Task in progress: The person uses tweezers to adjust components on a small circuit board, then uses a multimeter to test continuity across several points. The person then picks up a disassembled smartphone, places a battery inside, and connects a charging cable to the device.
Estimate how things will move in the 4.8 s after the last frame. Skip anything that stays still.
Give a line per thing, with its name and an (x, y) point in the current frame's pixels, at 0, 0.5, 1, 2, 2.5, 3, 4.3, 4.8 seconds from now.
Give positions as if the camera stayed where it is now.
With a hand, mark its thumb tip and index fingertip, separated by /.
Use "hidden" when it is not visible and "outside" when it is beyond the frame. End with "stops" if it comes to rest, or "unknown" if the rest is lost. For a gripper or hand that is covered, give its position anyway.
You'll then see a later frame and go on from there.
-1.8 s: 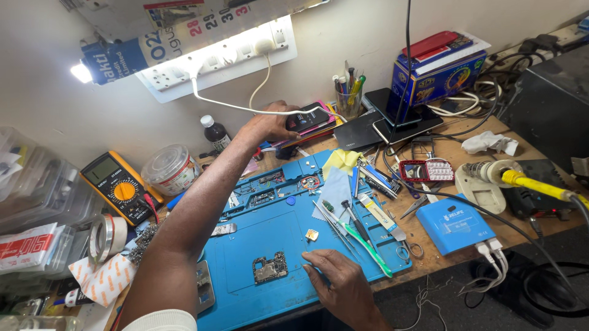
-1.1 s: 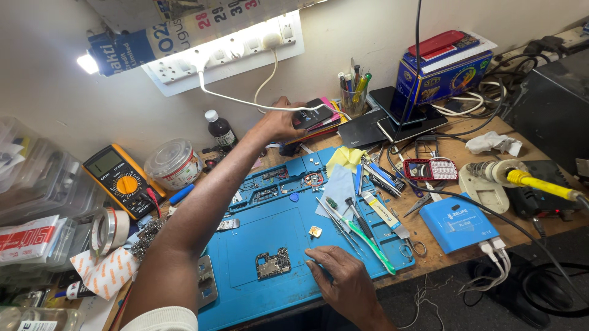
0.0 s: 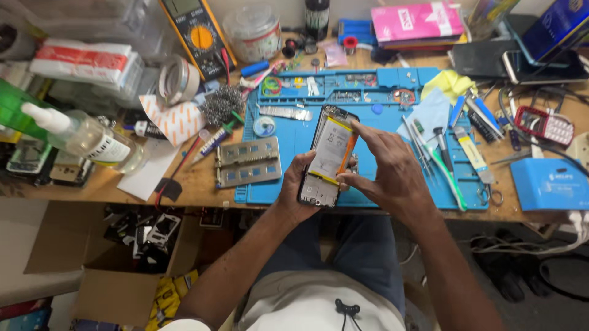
disassembled smartphone frame: (329, 156) (325, 165) (295, 173) (294, 194) (311, 183) (320, 183) stops
white phone battery with orange tab: (331, 153) (331, 172) (416, 130) stops
small circuit board: (352, 165) (352, 165) (352, 165) (352, 165) (353, 168) (343, 148) (323, 152) (324, 151)
left hand: (309, 148)/(344, 144) (307, 156)/(342, 156) (270, 158)/(316, 149) (243, 183)/(278, 147) (272, 149)/(308, 129) (288, 143)/(328, 133) (291, 143)/(330, 132) (295, 143)/(333, 133)
right hand: (344, 179)/(357, 121) (338, 175)/(339, 140) (430, 130)/(449, 97) (345, 224)/(343, 203) (360, 168)/(369, 153) (363, 149)/(362, 130) (342, 155)/(338, 138) (341, 155)/(337, 137)

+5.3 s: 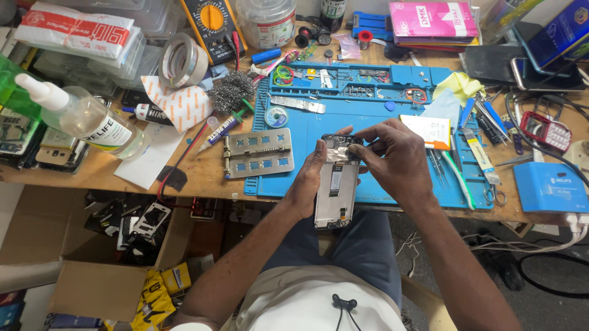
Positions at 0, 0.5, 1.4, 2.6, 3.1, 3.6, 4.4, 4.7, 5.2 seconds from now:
left hand: (317, 141)/(350, 131) (325, 144)/(352, 135) (314, 140)/(348, 131) (311, 129)/(351, 120) stops
right hand: (354, 148)/(357, 138) (353, 152)/(358, 131) (336, 163)/(354, 125) (358, 167)/(342, 155) (362, 167)/(342, 155) stops

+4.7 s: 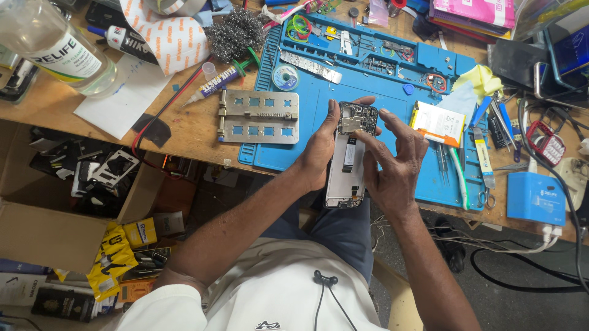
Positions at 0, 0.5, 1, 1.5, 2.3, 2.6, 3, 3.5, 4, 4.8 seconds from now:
disassembled smartphone frame: (351, 155) (351, 154) (349, 150) (345, 138) (350, 135) stops
small circuit board: (358, 120) (357, 119) (352, 114) (335, 111) (341, 108) stops
left hand: (327, 100)/(372, 99) (327, 100)/(373, 99) (318, 99)/(363, 90) (299, 110)/(337, 84) (306, 111)/(342, 83) (307, 110)/(344, 82) stops
right hand: (372, 150)/(358, 134) (372, 150)/(356, 137) (364, 148)/(367, 131) (341, 138)/(347, 121) (349, 136)/(364, 127) (346, 134)/(364, 124) (350, 135)/(358, 121) (351, 137)/(355, 119) stops

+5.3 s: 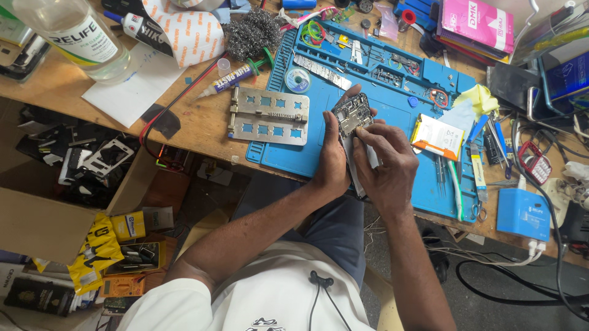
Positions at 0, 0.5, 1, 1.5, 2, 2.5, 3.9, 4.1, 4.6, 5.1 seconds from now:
disassembled smartphone frame: (358, 143) (357, 144) (357, 144) (364, 152) (370, 158) (369, 158) (373, 160) (368, 161) (354, 152) (356, 152)
small circuit board: (352, 114) (351, 114) (351, 114) (362, 117) (375, 123) (373, 124) (375, 128) (369, 128) (356, 119) (356, 118)
yellow cloth: (478, 97) (478, 97) (478, 97) (478, 97) (478, 97) (478, 97) (478, 97) (478, 97) (473, 96) (467, 120)
small blue compartment lid: (466, 83) (466, 83) (466, 83) (466, 83) (466, 83) (466, 83) (466, 83) (466, 83) (466, 83) (488, 74)
left hand: (319, 112)/(356, 91) (318, 110)/(353, 88) (318, 109)/(355, 89) (336, 111)/(368, 99) (354, 113)/(369, 113) (352, 115)/(371, 112) (369, 144)/(372, 124) (363, 140)/(367, 122) (347, 125)/(353, 111) (347, 125)/(353, 109)
right hand: (357, 142)/(360, 127) (365, 140)/(360, 127) (364, 145)/(361, 127) (379, 142)/(371, 129) (371, 133)/(384, 104) (368, 136)/(392, 102) (378, 144)/(397, 107) (374, 143)/(393, 103) (466, 99)/(469, 88) (475, 75)/(479, 67)

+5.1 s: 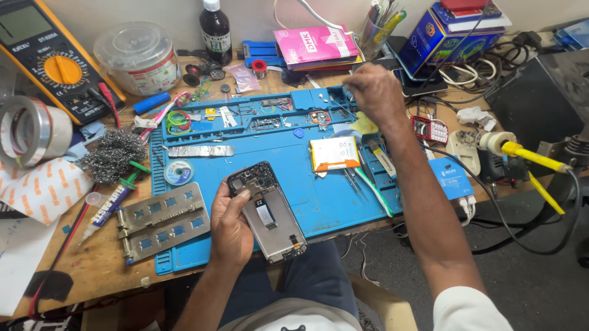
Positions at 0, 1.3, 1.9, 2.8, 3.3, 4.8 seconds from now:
disassembled smartphone frame: (267, 211) (253, 239) (259, 235) (263, 225) (261, 227) (265, 215)
small circuit board: (252, 181) (238, 219) (245, 214) (250, 204) (248, 206) (252, 191)
small blue compartment lid: (350, 85) (332, 63) stops
left hand: (245, 193)/(246, 174) (233, 229)/(227, 210) (240, 222)/(234, 205) (244, 213)/(240, 196) (242, 213)/(237, 197) (247, 200)/(244, 184)
right hand: (342, 89)/(340, 82) (342, 99)/(343, 97) (323, 106)/(319, 87) (326, 81)/(322, 75) (326, 83)/(321, 78) (322, 90)/(320, 73)

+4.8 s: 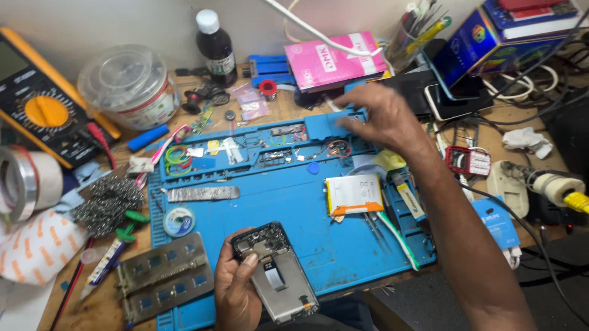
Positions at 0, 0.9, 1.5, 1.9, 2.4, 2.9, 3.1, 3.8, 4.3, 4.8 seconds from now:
small circuit board: (260, 243) (265, 243) (265, 244) (265, 245) (265, 245) (265, 243) (264, 242) (263, 240) (267, 239) (248, 232)
small blue compartment lid: (354, 87) (354, 87) (354, 87) (354, 87) (354, 87) (354, 87) (356, 96) (362, 122) (365, 127) (365, 127)
left hand: (253, 256)/(251, 231) (255, 259)/(256, 233) (255, 260)/(255, 234) (255, 261)/(255, 235) (256, 258)/(256, 233) (255, 257)/(256, 232) (255, 257)/(255, 231) (256, 256)/(254, 230) (261, 253)/(260, 227) (237, 249)/(240, 212)
right hand: (342, 122)/(340, 101) (323, 128)/(324, 123) (321, 132)/(325, 128) (318, 136)/(320, 128) (338, 103)/(335, 92) (334, 147)/(323, 130) (363, 114)/(354, 101) (360, 130)/(361, 125) (377, 151)/(377, 135) (370, 201)/(370, 176)

